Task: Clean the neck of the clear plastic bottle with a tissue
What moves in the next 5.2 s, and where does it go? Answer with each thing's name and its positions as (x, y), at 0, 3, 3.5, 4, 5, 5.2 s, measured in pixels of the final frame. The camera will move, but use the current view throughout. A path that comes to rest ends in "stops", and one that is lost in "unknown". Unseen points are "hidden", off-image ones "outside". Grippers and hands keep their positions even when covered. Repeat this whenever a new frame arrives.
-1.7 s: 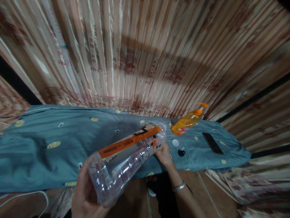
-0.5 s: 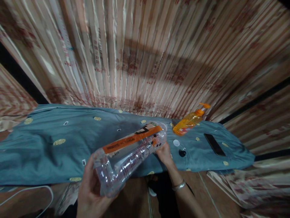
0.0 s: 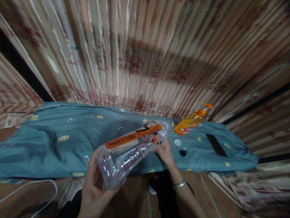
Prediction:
clear plastic bottle with orange label: (130, 151) (127, 157) (127, 155) (128, 152) stops

